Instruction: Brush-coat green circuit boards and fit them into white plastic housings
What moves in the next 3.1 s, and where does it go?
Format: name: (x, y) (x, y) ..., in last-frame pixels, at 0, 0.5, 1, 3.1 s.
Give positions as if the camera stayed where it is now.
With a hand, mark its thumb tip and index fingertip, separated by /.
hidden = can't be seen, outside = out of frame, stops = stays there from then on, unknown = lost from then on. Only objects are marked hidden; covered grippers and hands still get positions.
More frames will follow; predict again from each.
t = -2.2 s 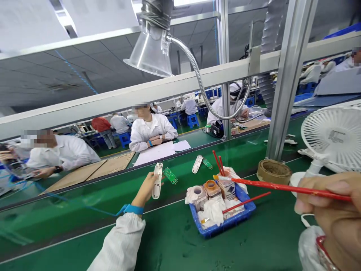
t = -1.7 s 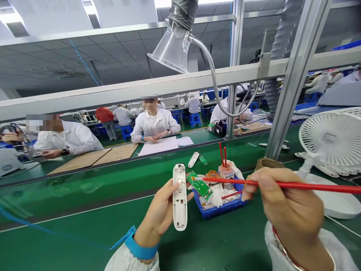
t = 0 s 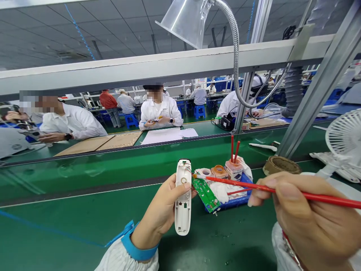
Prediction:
red-handled paintbrush: hidden hidden (267, 193) (347, 186)
white housing with wired green circuit board: (184, 196) (181, 197) (182, 198) (214, 132)
left hand: (192, 181)/(191, 178) (190, 180)/(187, 179) (192, 182)/(191, 180) (218, 132)/(217, 132)

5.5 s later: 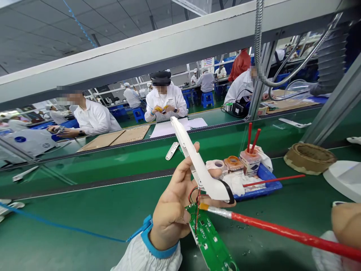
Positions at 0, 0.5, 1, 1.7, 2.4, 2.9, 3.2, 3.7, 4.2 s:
white housing with wired green circuit board: (199, 169) (199, 167) (177, 156) (192, 159) (203, 181) (203, 179) (203, 181) (203, 184) (204, 187)
left hand: (195, 221)/(196, 149) (199, 222)/(195, 148) (176, 171)/(175, 145) (205, 179)/(192, 153) (199, 165)/(201, 162) (206, 166)/(199, 155) (207, 169)/(190, 148) (202, 169)/(191, 147) (204, 178)/(189, 149)

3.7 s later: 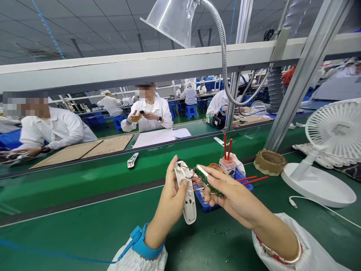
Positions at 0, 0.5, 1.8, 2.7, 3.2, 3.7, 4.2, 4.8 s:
white housing with wired green circuit board: (187, 191) (188, 194) (183, 181) (184, 186) (183, 188) (185, 188) (184, 187) (185, 190)
left hand: (186, 177)/(176, 156) (187, 185)/(174, 158) unknown
right hand: (207, 176)/(197, 167) (216, 179)/(202, 168) (210, 179)/(204, 185) (207, 179)/(201, 181) (206, 180)/(199, 183) (208, 176)/(208, 180) (203, 183)/(196, 188) (203, 180)/(199, 188)

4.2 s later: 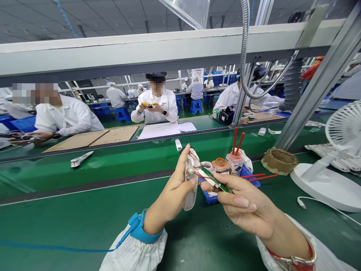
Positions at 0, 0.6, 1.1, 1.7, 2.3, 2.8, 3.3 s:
white housing with wired green circuit board: (192, 178) (194, 181) (196, 172) (199, 172) (198, 170) (200, 169) (193, 182)
left hand: (196, 175)/(187, 146) (197, 172)/(186, 146) (199, 176)/(187, 146) (197, 177)/(189, 147) (196, 181)/(191, 148) (201, 185)/(193, 152) (194, 171)/(193, 151)
right hand: (212, 175)/(205, 178) (212, 172)/(209, 179) (214, 172)/(204, 175) (213, 174)/(204, 171) (212, 177)/(203, 169) (214, 174)/(210, 175) (209, 172)/(203, 167)

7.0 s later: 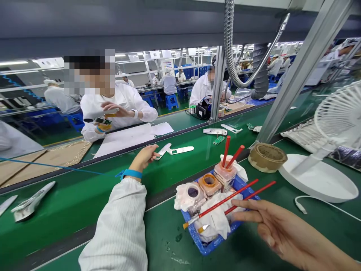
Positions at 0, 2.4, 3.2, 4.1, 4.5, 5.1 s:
red-handled paintbrush: (221, 202) outside hidden hidden hidden hidden
white housing with wired green circuit board: (215, 132) (170, 164) hidden hidden hidden hidden
left hand: (155, 144)/(157, 146) (177, 148)/(178, 148) outside/(118, 207) outside/(147, 223) outside/(160, 217) outside/(164, 229)
right hand: (244, 204)/(236, 201) outside unknown

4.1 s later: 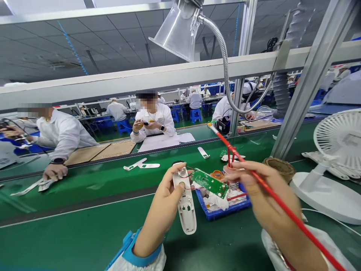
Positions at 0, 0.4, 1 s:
left hand: (185, 181)/(184, 164) (189, 184)/(188, 166) (191, 186)/(190, 168)
right hand: (234, 177)/(232, 166) (287, 192)/(268, 193) (270, 190)/(259, 191)

